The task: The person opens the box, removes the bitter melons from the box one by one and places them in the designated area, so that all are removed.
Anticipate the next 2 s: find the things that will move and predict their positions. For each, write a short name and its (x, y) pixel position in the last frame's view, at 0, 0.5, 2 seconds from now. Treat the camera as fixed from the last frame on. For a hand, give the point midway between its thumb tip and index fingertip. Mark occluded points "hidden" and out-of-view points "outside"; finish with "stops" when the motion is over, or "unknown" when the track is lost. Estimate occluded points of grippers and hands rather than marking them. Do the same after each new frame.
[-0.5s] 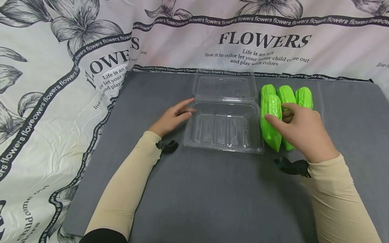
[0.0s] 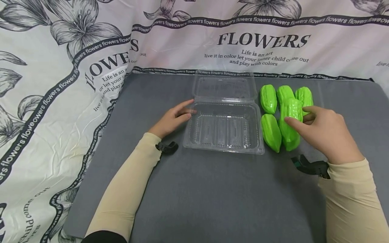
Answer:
green bitter melon: (291, 119) (306, 120) (307, 132)
right hand: (296, 115) (310, 122) (310, 137)

